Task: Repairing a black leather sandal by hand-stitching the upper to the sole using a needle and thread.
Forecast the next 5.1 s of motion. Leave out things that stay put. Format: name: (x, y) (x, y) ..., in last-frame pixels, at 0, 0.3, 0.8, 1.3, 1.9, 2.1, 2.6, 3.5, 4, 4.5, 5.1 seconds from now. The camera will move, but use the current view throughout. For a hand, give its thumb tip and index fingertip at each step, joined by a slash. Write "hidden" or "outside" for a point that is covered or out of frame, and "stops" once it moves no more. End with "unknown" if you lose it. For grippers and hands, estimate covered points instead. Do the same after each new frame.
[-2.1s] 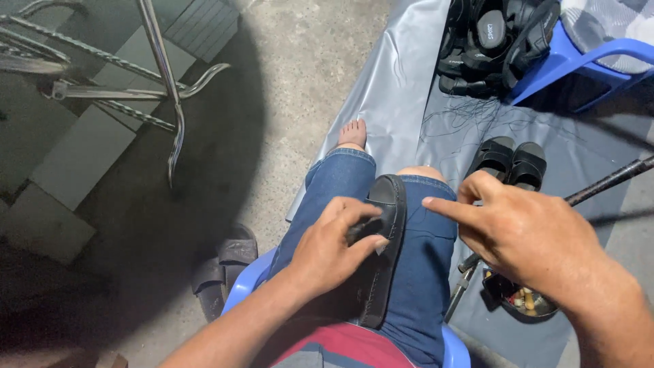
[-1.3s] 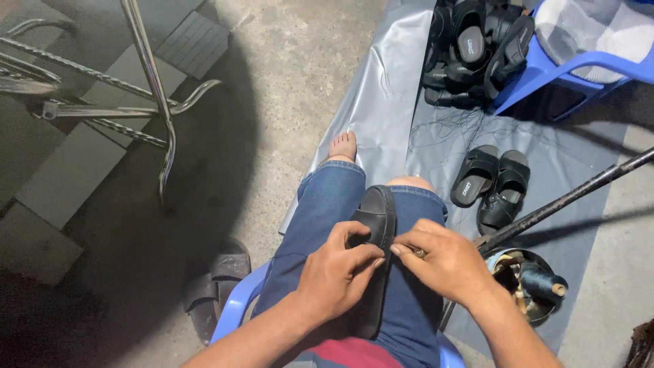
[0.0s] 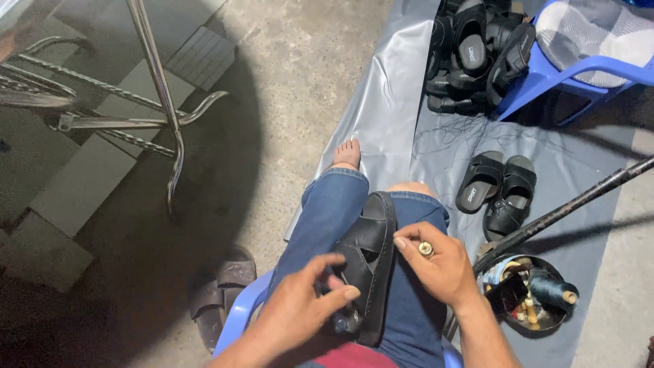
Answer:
wooden-handled stitching awl: (425, 248) (427, 250) (460, 283) hidden hidden hidden hidden hidden hidden hidden hidden
dark sewing thread: hidden (344, 259) hidden hidden hidden hidden hidden hidden (360, 244) (372, 259) (366, 253)
left hand: (354, 290)/(345, 256) (348, 272)/(356, 261) (257, 234)/(236, 249) (382, 255)/(383, 209) (381, 254)/(387, 206) (384, 254)/(389, 204) (392, 257)/(398, 207) (386, 257)/(393, 207) (346, 257)/(348, 237) (365, 277)/(370, 277) (369, 262)/(352, 243)
right hand: (401, 240)/(398, 236) (399, 242)/(397, 239) (435, 277)/(424, 261) (420, 252)/(399, 236) (427, 252)/(398, 233) (424, 250)/(399, 232) (411, 252)/(400, 231) (398, 241)/(398, 232) (403, 239)/(401, 228) (405, 240)/(399, 232) (405, 234)/(398, 233)

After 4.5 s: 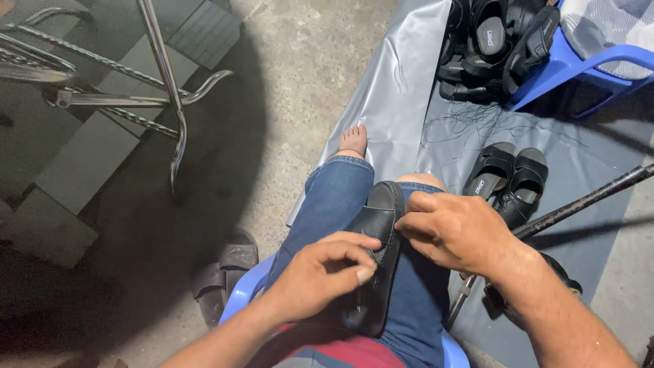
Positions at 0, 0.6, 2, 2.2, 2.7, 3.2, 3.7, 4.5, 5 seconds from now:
wooden-handled stitching awl: hidden hidden hidden hidden (432, 255) (419, 256) outside (430, 244) (424, 253)
dark sewing thread: (374, 256) (368, 248) (371, 246) (371, 246) (413, 234) (392, 254) hidden hidden hidden
left hand: (366, 274)/(371, 275) (371, 257)/(354, 237) (368, 251)/(354, 242) (365, 253)/(356, 246) (402, 240)/(407, 233) (380, 262)/(386, 254) (367, 264)/(371, 255) (346, 268)/(356, 261) (336, 264)/(352, 249)
right hand: (409, 237)/(403, 229) (410, 231)/(402, 229) (415, 244)/(403, 236) (474, 244)/(430, 214) (445, 265)/(426, 219) (405, 248)/(401, 245) outside (407, 235)/(403, 234) (398, 240)/(397, 237)

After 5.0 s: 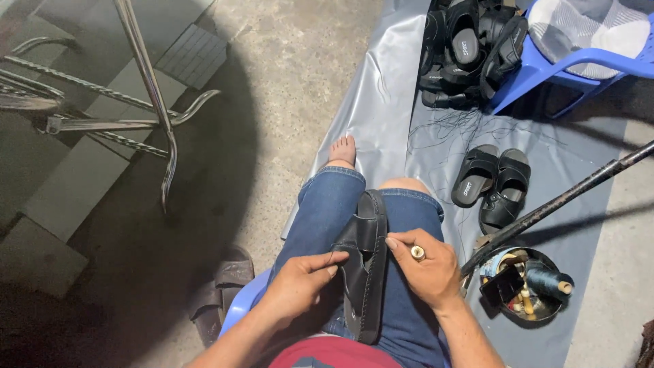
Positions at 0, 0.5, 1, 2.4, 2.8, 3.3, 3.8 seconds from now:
black leather sandal: (363, 265) (363, 265) (369, 264) (360, 256) (358, 259) (359, 259) (372, 252)
wooden-handled stitching awl: (417, 252) (433, 255) (430, 259) (386, 186) (385, 209) (386, 212) (404, 198)
left hand: (333, 269)/(347, 254) (253, 241)/(257, 253) (383, 227)/(368, 226) (361, 229)/(361, 218) (355, 247)/(352, 236) (356, 240)/(346, 228) (367, 200)/(367, 191)
right hand: (391, 242)/(390, 239) (407, 243)/(404, 241) (408, 244)/(407, 242) (365, 180)/(365, 182) (366, 214)/(368, 202) (367, 214)/(364, 213) (392, 203)/(387, 200)

